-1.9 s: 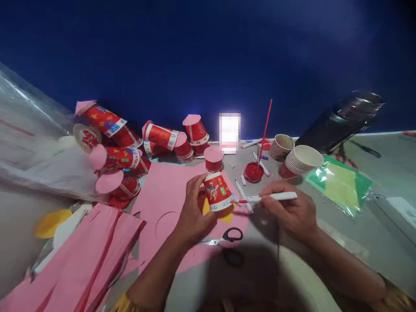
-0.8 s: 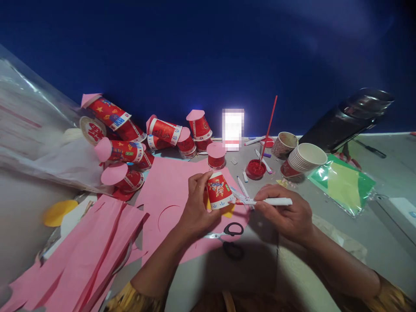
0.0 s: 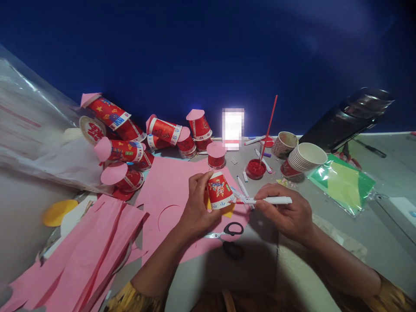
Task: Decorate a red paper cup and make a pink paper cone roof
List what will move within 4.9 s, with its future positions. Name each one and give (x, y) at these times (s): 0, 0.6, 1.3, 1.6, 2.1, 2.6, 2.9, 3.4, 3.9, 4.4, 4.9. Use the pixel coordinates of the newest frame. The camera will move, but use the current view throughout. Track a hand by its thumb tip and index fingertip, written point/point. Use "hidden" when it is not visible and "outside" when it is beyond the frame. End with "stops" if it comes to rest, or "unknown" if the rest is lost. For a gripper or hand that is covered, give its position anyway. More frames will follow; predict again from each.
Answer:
white marker with red tip: (262, 201) (261, 202) (262, 201) (264, 201) (269, 197) (273, 196) (271, 196) (273, 197) (280, 191) stops
right hand: (258, 198)/(256, 203) (257, 198)/(255, 203) (259, 200)/(255, 203) (260, 198)/(258, 202) (266, 194)/(264, 199) (269, 193)/(269, 199) (268, 193)/(267, 199) (269, 193)/(267, 199) (275, 189)/(274, 194) stops

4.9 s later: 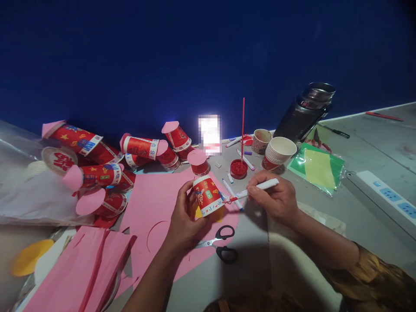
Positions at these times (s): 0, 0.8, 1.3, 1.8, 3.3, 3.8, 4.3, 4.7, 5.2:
red printed paper cup: (207, 195) (208, 195) (204, 201) (204, 204) (215, 210) (219, 205) (201, 196) stops
white marker with red tip: (253, 191) (256, 188) (249, 204) (240, 216) (226, 187) (229, 180) (244, 206) (243, 209) (242, 209)
left hand: (213, 213)/(197, 183) (213, 211)/(197, 182) (217, 213)/(198, 183) (215, 212)/(201, 186) (225, 229)/(206, 191) (221, 232)/(206, 186) (204, 209)/(192, 183) (211, 208)/(192, 182) (212, 208)/(193, 182)
right hand: (249, 187)/(250, 193) (253, 184)/(254, 190) (244, 203)/(240, 209) (236, 215)/(231, 220) (225, 238)/(216, 190) (232, 233)/(223, 182) (242, 210)/(230, 205) (239, 210)/(232, 212) (238, 210)/(231, 213)

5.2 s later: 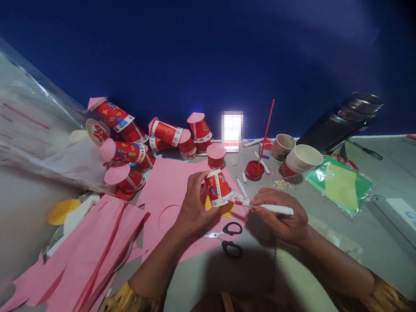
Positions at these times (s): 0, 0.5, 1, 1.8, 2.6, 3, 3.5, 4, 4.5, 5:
red printed paper cup: (218, 188) (219, 189) (219, 189) (219, 192) (216, 195) (217, 196) (217, 195) (217, 195) (223, 199) (230, 200)
white marker with red tip: (262, 206) (262, 205) (264, 204) (266, 206) (261, 213) (260, 216) (262, 213) (266, 208) (247, 182) (249, 181)
left hand: (226, 201)/(213, 172) (226, 202)/(213, 173) (226, 203)/(214, 173) (227, 205)/(216, 173) (227, 208)/(216, 175) (226, 208)/(216, 176) (228, 210)/(217, 175) (228, 208)/(216, 175) (233, 216)/(222, 178) (233, 225)/(225, 181)
right hand: (257, 206)/(250, 208) (259, 203)/(253, 206) (259, 203)/(253, 205) (261, 204)/(255, 207) (257, 211)/(250, 214) (257, 215)/(250, 220) (260, 212)/(253, 217) (261, 208)/(254, 209) (236, 221)/(237, 187) (241, 225)/(239, 181)

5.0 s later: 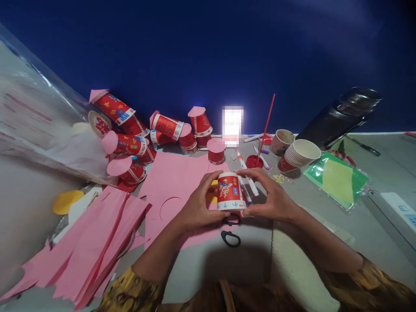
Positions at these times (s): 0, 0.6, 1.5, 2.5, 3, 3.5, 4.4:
red printed paper cup: (229, 192) (217, 182) (218, 183) (216, 185) stops
white marker with red tip: (248, 173) (261, 195) (260, 196) (261, 198) (255, 203) stops
left hand: (232, 215)/(224, 173) (226, 196)/(212, 166) (226, 198)/(213, 167) (226, 199)/(214, 167) (221, 199)/(214, 168) stops
right hand: (239, 214)/(238, 173) (260, 195)/(251, 194) (257, 195)/(251, 201) (257, 196)/(250, 200) (249, 203)/(243, 207) stops

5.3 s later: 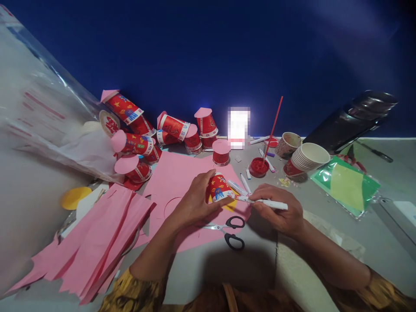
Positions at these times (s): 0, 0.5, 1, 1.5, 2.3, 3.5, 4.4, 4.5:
left hand: (231, 200)/(218, 172) (232, 201)/(220, 170) (232, 202)/(221, 171) (232, 201)/(221, 172) (232, 201)/(221, 171) (220, 196)/(217, 167) stops

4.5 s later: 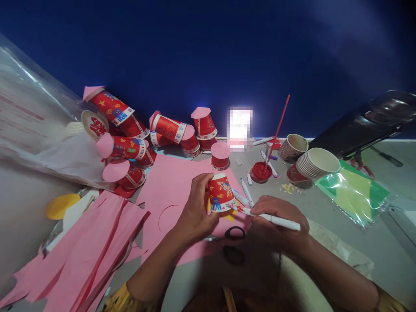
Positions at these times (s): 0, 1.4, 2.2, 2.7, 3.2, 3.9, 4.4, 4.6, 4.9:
red printed paper cup: (222, 193) (225, 191) (224, 191) (225, 191) (226, 191) (222, 188) (226, 195) (233, 202) (237, 205)
white marker with red tip: (268, 218) (276, 211) (284, 206) (285, 208) (287, 205) (289, 203) (286, 194) (266, 188) (258, 193)
left hand: (223, 207)/(216, 176) (227, 209)/(214, 177) (231, 209)/(213, 175) (232, 210)/(214, 175) (233, 209)/(213, 175) (229, 208)/(208, 173) (235, 218)/(215, 177) (244, 230)/(221, 184) (250, 236)/(226, 186)
right hand: (255, 215)/(251, 218) (265, 207)/(262, 211) (273, 201)/(270, 205) (274, 203)/(271, 206) (277, 201)/(274, 204) (279, 198)/(276, 201) (276, 197)/(267, 182) (250, 227)/(253, 177) (246, 241)/(247, 181)

